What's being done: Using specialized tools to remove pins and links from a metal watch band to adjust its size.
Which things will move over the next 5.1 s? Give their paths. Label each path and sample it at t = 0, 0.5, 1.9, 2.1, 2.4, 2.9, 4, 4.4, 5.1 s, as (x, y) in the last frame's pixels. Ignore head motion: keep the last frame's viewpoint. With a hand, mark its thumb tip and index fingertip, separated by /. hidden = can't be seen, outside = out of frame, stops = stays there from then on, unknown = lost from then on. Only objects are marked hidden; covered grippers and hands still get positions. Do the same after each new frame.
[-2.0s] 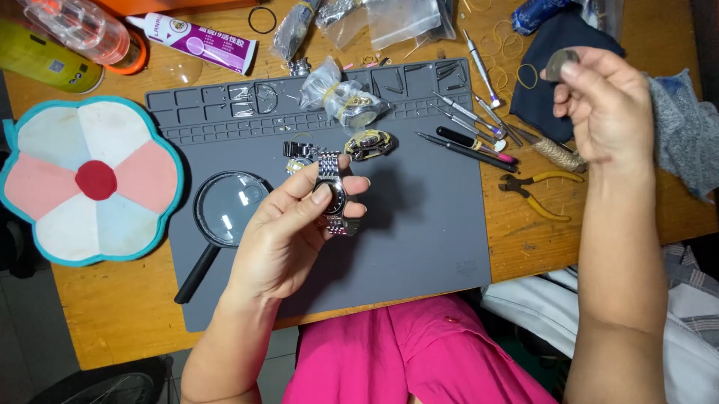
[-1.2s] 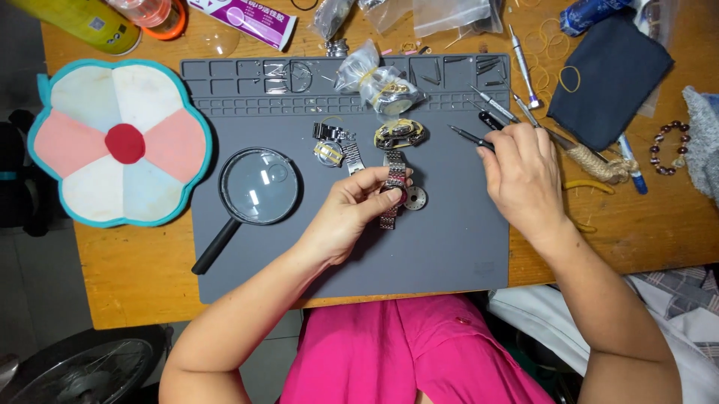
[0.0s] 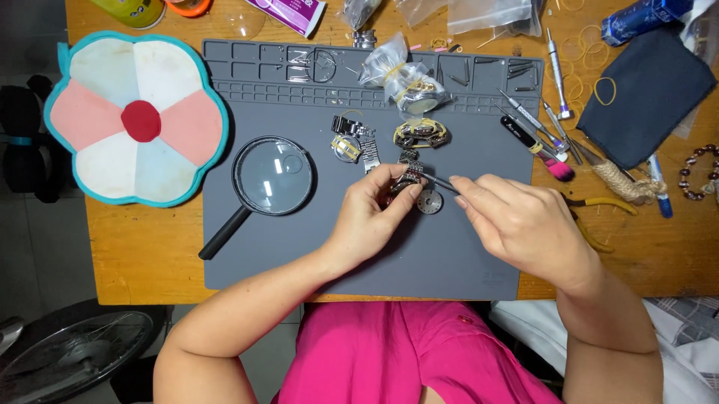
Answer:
silver metal-band wristwatch with dark dial: (404, 183) (409, 182) hidden hidden (331, 222) (412, 195) (420, 187) (417, 188) (418, 194)
slim black pin tool: (447, 185) (451, 183) hidden hidden hidden (465, 226) (482, 228) (488, 229) (482, 227)
right hand: (463, 197)/(454, 186) (469, 197)/(457, 187) (294, 338)/(275, 329) (289, 336)/(274, 337) (383, 242)/(337, 217) (462, 223)/(433, 192) (463, 216)/(436, 184) (457, 214)/(433, 185) (468, 219)/(445, 190)

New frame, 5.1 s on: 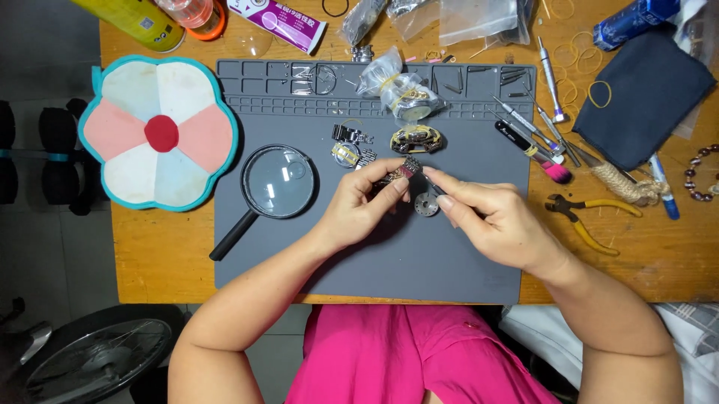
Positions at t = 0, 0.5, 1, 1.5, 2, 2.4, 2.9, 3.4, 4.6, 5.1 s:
silver metal-band wristwatch with dark dial: (401, 176) (403, 174) (400, 168) (400, 163) (394, 162) (408, 209) (434, 248) (443, 238) (438, 201) (439, 198)
slim black pin tool: (455, 201) (441, 196) (438, 192) (444, 197) (442, 185) (474, 157) (470, 168) stops
left hand: (404, 179)/(418, 171) (412, 182)/(418, 176) (413, 179)/(416, 175) (412, 180)/(415, 175) (404, 174)/(409, 168) (418, 228)/(427, 223) (436, 248)/(447, 249) (433, 253)/(456, 236) (424, 210)/(428, 196) (432, 205)/(433, 188)
right hand: (447, 197)/(423, 171) (443, 199)/(421, 172) (438, 196)/(417, 170) (439, 196)/(418, 168) (446, 187)/(444, 176) (481, 162)/(491, 150) (715, 176)/(713, 167) (523, 231)/(512, 196) (447, 203)/(457, 188) (613, 182)/(631, 168)

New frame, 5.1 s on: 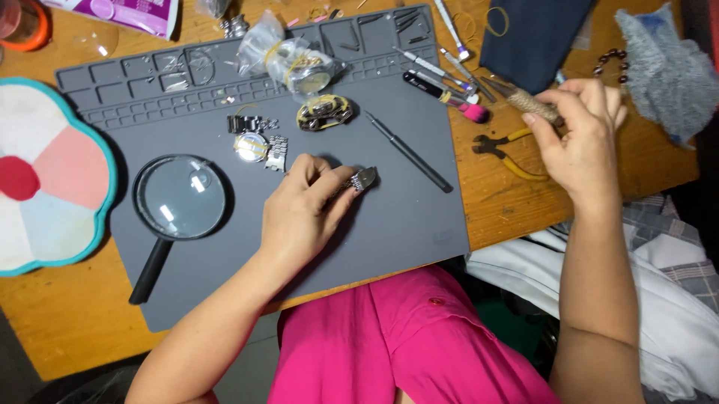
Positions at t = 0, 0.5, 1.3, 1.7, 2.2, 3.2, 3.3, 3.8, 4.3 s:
silver metal-band wristwatch with dark dial: (359, 180) (361, 181) (349, 186) (342, 188) (341, 189) (340, 187) (340, 185) (338, 188) (323, 181)
twine-wrapped awl: (532, 104) (504, 158) (405, 173) (395, 172) (382, 175) (390, 179) (389, 169) (398, 181) (471, 147)
left hand: (354, 190)/(351, 171) (358, 185)/(353, 173) (351, 192)/(338, 179) (351, 194)/(336, 182) (351, 193)/(340, 180) (351, 190)/(338, 180) (351, 190)/(339, 179) (346, 203)/(328, 173) (326, 193)/(327, 179)
right hand: (526, 118)/(539, 100) (507, 163)/(510, 142) (380, 176)/(389, 170) (369, 177)/(379, 170) (358, 183)/(364, 172) (363, 193)/(371, 170) (361, 187)/(369, 164) (374, 195)/(379, 172) (459, 158)/(470, 141)

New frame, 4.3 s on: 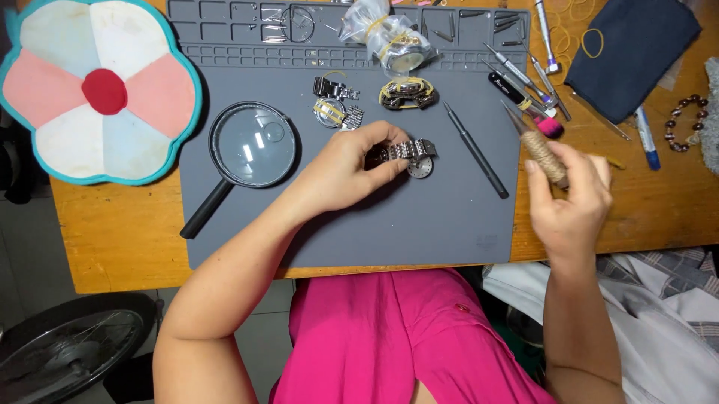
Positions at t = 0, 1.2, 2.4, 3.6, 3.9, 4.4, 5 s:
silver metal-band wristwatch with dark dial: (402, 151) (374, 137) (396, 153) (464, 129) (422, 123) (402, 119) (413, 118)
dark navy cloth: (631, 54) (631, 54) (631, 54) (631, 54) (631, 54) (631, 54) (644, 37)
left hand: (403, 163)/(406, 151) (354, 107)/(365, 93) (386, 123)/(415, 137) (397, 136)/(429, 134) (402, 133)/(427, 125) (401, 124)/(411, 130) (412, 133)/(414, 140)
right hand: (532, 160)/(549, 145) (411, 165)/(410, 166) (425, 179)/(429, 176) (483, 165)/(470, 149) (454, 191)/(418, 184) (599, 40)/(605, 39) (595, 41)/(598, 43)

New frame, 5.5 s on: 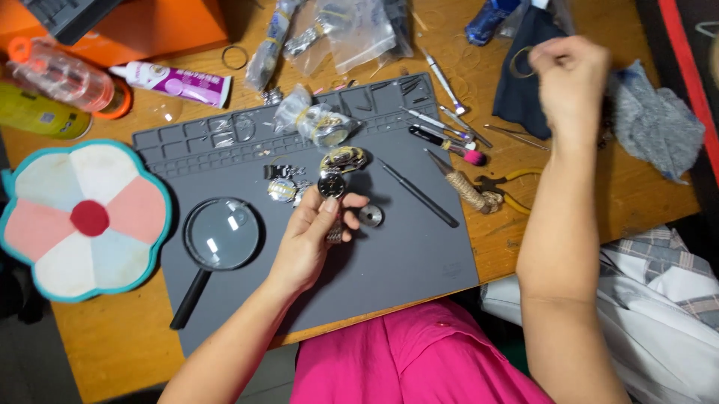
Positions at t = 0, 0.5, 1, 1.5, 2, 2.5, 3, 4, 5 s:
silver metal-band wristwatch with dark dial: (331, 191) (332, 194) (342, 201) (337, 197) (359, 201) (349, 199) (345, 246) (347, 202) (365, 224)
dark navy cloth: (526, 79) (524, 78) (524, 78) (524, 78) (524, 78) (545, 56) (317, 210) (420, 130) (377, 186)
yellow rubber band: (522, 62) (405, 121) (360, 188) (371, 154) (366, 160) (361, 167) (356, 173) hidden hidden
left hand: (335, 202)/(344, 197) (333, 203)/(346, 194) (343, 208)/(357, 199) (338, 204)/(353, 195) (359, 221)/(373, 209) (348, 216)/(363, 199) (347, 221)/(358, 225) (350, 218)/(366, 197) (370, 208)/(386, 201)
right hand: (532, 53)/(538, 54) (418, 116)/(422, 116) (364, 176)/(362, 177) (368, 168)/(359, 142) (346, 193)/(344, 193) (537, 42)/(547, 46) (340, 210)/(338, 202) (430, 94)/(418, 91) (374, 170)/(381, 192)

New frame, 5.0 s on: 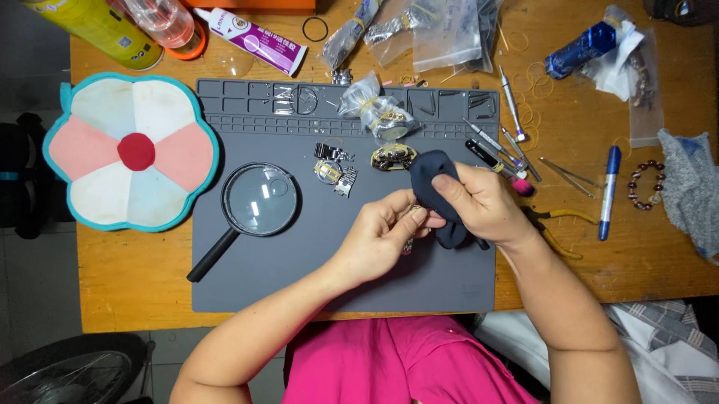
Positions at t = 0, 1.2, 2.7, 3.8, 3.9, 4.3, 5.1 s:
silver metal-band wristwatch with dark dial: (412, 224) (401, 184) (356, 159) (430, 219) (428, 218) (355, 151) (432, 230)
dark navy cloth: (437, 191) (606, 126) (569, 134) stops
yellow rubber band: hidden hidden (404, 169) (422, 220) (421, 218) (386, 175) (423, 230)
left hand: (422, 211)/(439, 208) (402, 197)/(416, 187) (350, 161)/(363, 170) (414, 222)/(417, 234) (411, 219)/(416, 228) (352, 161)/(368, 166) (421, 229)/(422, 243)
right hand: (436, 175)/(435, 197) (640, 125)/(665, 88) (432, 182)/(426, 143) (422, 236)/(425, 219) (421, 233)/(424, 218) (417, 178)/(408, 146) (430, 240)/(424, 213)

